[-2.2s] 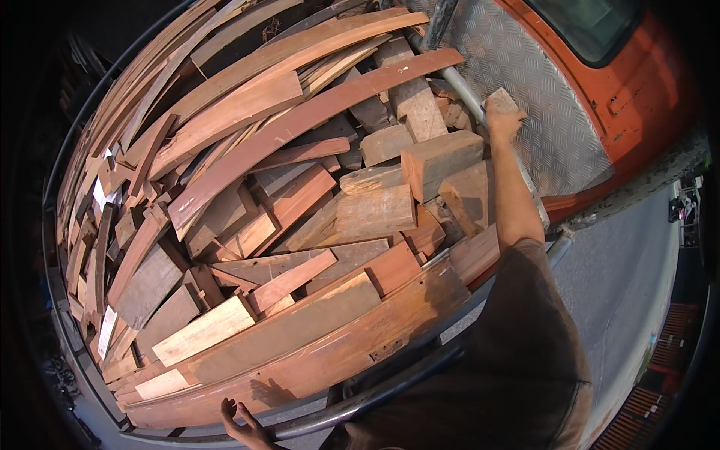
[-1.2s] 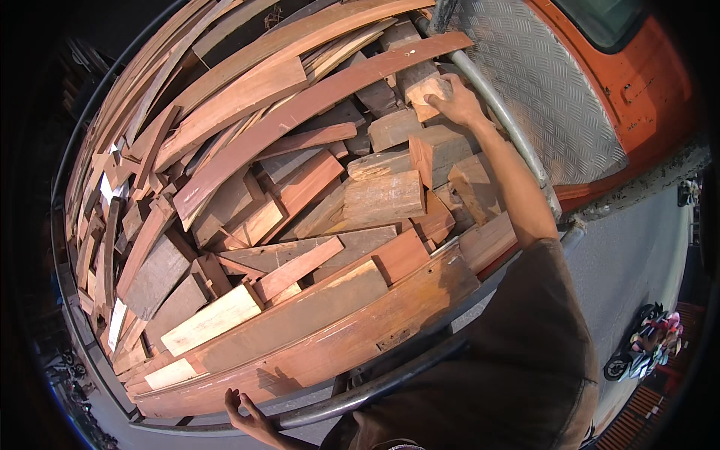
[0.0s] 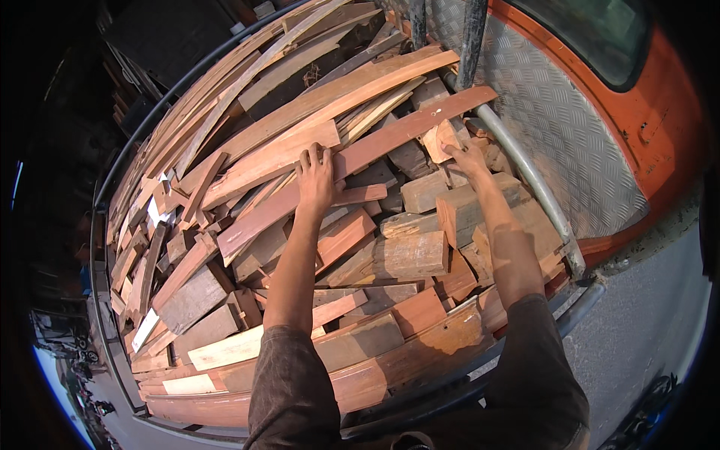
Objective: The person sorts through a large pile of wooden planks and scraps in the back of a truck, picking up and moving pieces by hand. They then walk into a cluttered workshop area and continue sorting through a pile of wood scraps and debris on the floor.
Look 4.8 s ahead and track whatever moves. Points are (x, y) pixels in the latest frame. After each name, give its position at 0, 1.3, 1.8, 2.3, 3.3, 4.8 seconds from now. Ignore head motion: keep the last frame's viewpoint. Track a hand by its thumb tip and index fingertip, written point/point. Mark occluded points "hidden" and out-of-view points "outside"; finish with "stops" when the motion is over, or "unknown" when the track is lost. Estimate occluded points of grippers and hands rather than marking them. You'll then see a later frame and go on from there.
small pale wooden block: (441, 142) (415, 115) stops
long reddish-brown painted plank: (351, 159) (298, 308) (236, 364) (194, 375) (169, 388) (170, 395)
left hand: (339, 182)/(327, 153) (269, 339)/(266, 321) (221, 382)/(209, 363) (204, 392)/(182, 368) (170, 375)/(164, 367) (201, 374)/(181, 356)
right hand: (442, 143)/(457, 140) (401, 282)/(352, 251) (295, 365)/(279, 336) (239, 385)/(215, 355) (206, 389)/(185, 365) (332, 403)/(321, 379)

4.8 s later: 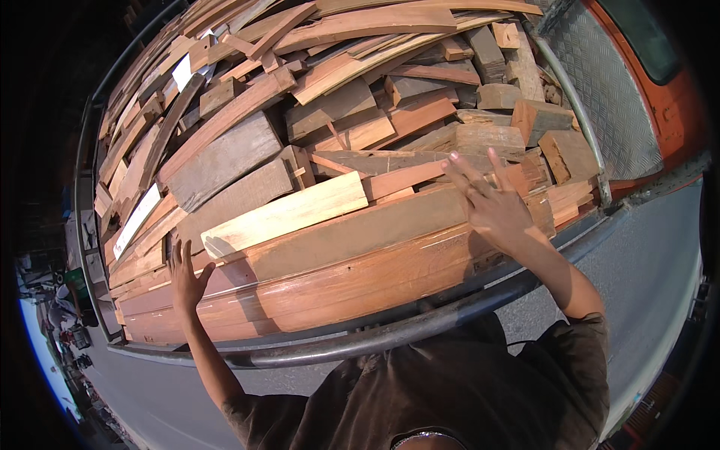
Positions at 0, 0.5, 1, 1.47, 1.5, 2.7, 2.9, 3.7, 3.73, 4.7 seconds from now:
weathered grey-brown board: (171, 124) (171, 124) (171, 124) (176, 117) (179, 114) (333, 127) (399, 156) (405, 118) (407, 117) (423, 138)
left hand: (211, 265)/(189, 239) (530, 64)/(507, 40) (336, 125)/(303, 93) (163, 155)/(144, 145) (162, 152)/(143, 142) (271, 167)/(279, 124) (357, 175)/(376, 139) (391, 146)/(385, 92) (394, 150)/(390, 96) (422, 165)/(404, 119)
right hand: (464, 256)/(443, 230) (507, 189)/(503, 165) (504, 184)/(503, 159) (515, 173)/(520, 157) (508, 178)/(513, 163) (412, 163)/(401, 95) (460, 168)/(448, 128) (441, 138)/(427, 85) (443, 139)/(423, 86) (450, 160)/(442, 120)

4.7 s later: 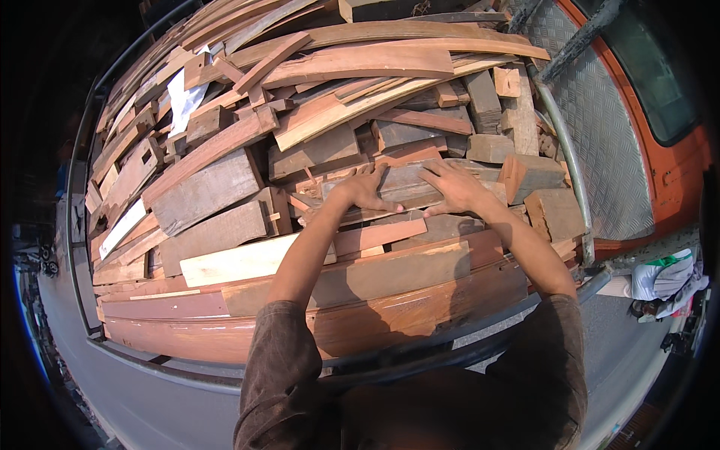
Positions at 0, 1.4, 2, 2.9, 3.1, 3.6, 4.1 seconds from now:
weathered grey-brown board: (403, 187) (355, 183) (356, 180) (448, 180) (465, 179) (472, 189) (428, 198)
left hand: (396, 218)/(385, 166) (381, 218)/(386, 173) (307, 150)/(297, 148) (315, 182)/(314, 180) (309, 185)/(312, 182) (305, 188)/(303, 191) (296, 187)/(301, 174)
right hand: (426, 215)/(424, 172) (415, 198)/(405, 164) (430, 185)/(416, 156) (522, 207)/(521, 179) (537, 210)/(535, 183) (542, 219)/(540, 190) (502, 221)/(499, 190)

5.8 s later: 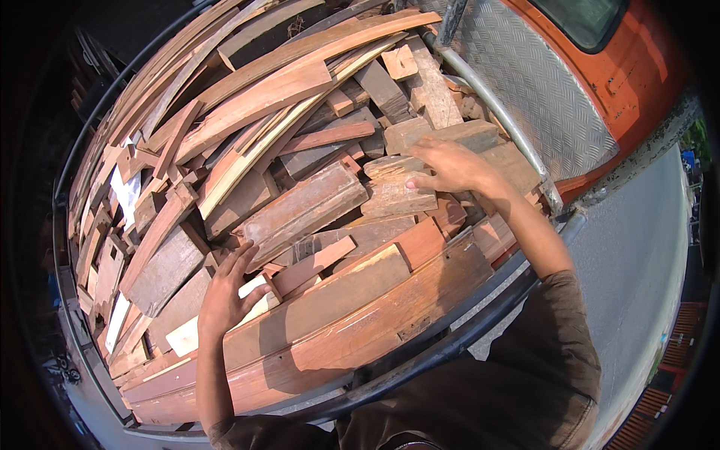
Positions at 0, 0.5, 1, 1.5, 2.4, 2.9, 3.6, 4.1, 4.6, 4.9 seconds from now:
left hand: (272, 290)/(255, 249) (246, 402)/(223, 391) outside outside/(240, 449) (180, 446)/(180, 446) (129, 392)/(132, 390) (92, 312)/(93, 310) (67, 265)/(68, 263) (63, 244)/(66, 247) (55, 214)/(57, 213)
right hand: (412, 186)/(410, 153) (386, 266)/(384, 223) (220, 425)/(207, 402) (160, 444)/(154, 434) (118, 416)/(118, 405) (105, 408)/(102, 404) (70, 319)/(73, 312) (52, 246)/(54, 239) (53, 208)/(57, 203) (54, 191)/(57, 190)

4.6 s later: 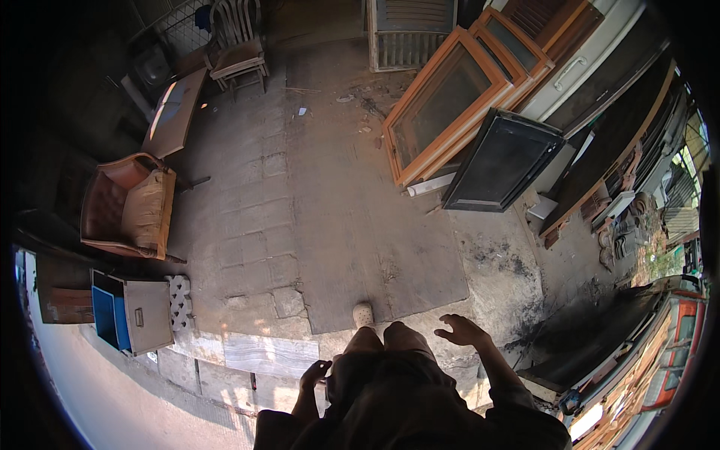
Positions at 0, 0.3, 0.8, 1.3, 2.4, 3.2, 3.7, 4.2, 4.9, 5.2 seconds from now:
thin orange wooden slat: hidden hidden hidden hidden (465, 75) (465, 75) (465, 75) (467, 78) (447, 76) (451, 69)
left hand: (330, 362)/(328, 363) (314, 270)/(314, 266) (286, 171)/(282, 175) (284, 100)/(280, 106) (372, 30)/(370, 34) (412, 41)/(410, 43) (442, 67)/(443, 65) (446, 70)/(448, 64) (440, 66)/(441, 69) (442, 65)/(442, 69)
right hand: (435, 333)/(442, 319) (429, 269)/(431, 266) (413, 101)/(405, 104) (380, 53)/(377, 59) (434, 21)/(432, 25) (449, 50)/(448, 55) (456, 80)/(458, 88) (456, 76)/(459, 84) (447, 81)/(456, 80) (449, 73)/(456, 74)

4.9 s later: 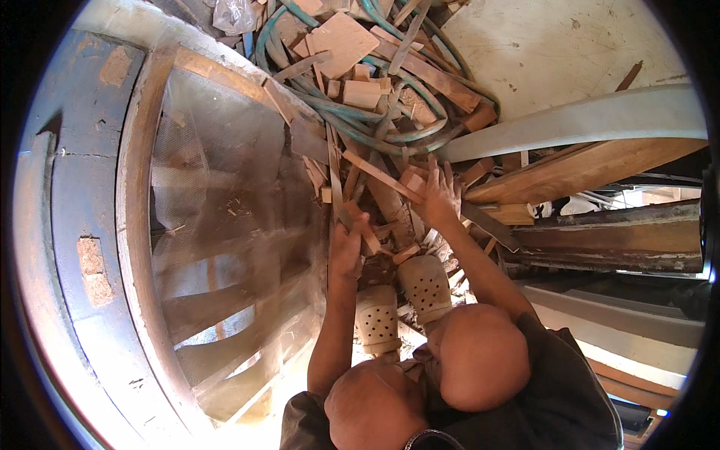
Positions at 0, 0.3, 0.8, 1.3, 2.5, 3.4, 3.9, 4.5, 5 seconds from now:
thin orange wooden slat: (382, 177) (378, 156) (350, 188) (357, 224) (349, 216) (361, 231) (365, 216) (353, 231) (322, 228)
short reddish wood offcut: (413, 181) (415, 168) (387, 208) (381, 241) hidden hidden hidden (391, 265) (364, 270)
narrow brown wood strip: (362, 228) (368, 224) (395, 267) (391, 302) hidden hidden (394, 294) (390, 306) (380, 314)
square tan wood block: (361, 94) (361, 94) (361, 94) (358, 96) (373, 91) (383, 268) (377, 259) (366, 276) (335, 287)
small tan wood offcut: (381, 85) (381, 85) (381, 85) hidden (386, 51) (369, 242) (357, 232) hidden hidden
left hand: (362, 215)/(363, 209) (360, 209)/(365, 202) (367, 219)/(366, 201) (365, 254)/(372, 234) (371, 257)/(345, 216) (357, 260)/(367, 246) (371, 256)/(368, 232) (349, 276)/(360, 247) (315, 293)/(335, 238)
right hand: (415, 202)/(432, 164) (412, 193)/(429, 163) (382, 178)/(388, 165) (340, 98)/(359, 67) (374, 76)/(400, 51) (379, 243)/(386, 227) (385, 236)/(386, 221) (397, 243)/(378, 212) (339, 220)/(353, 186)

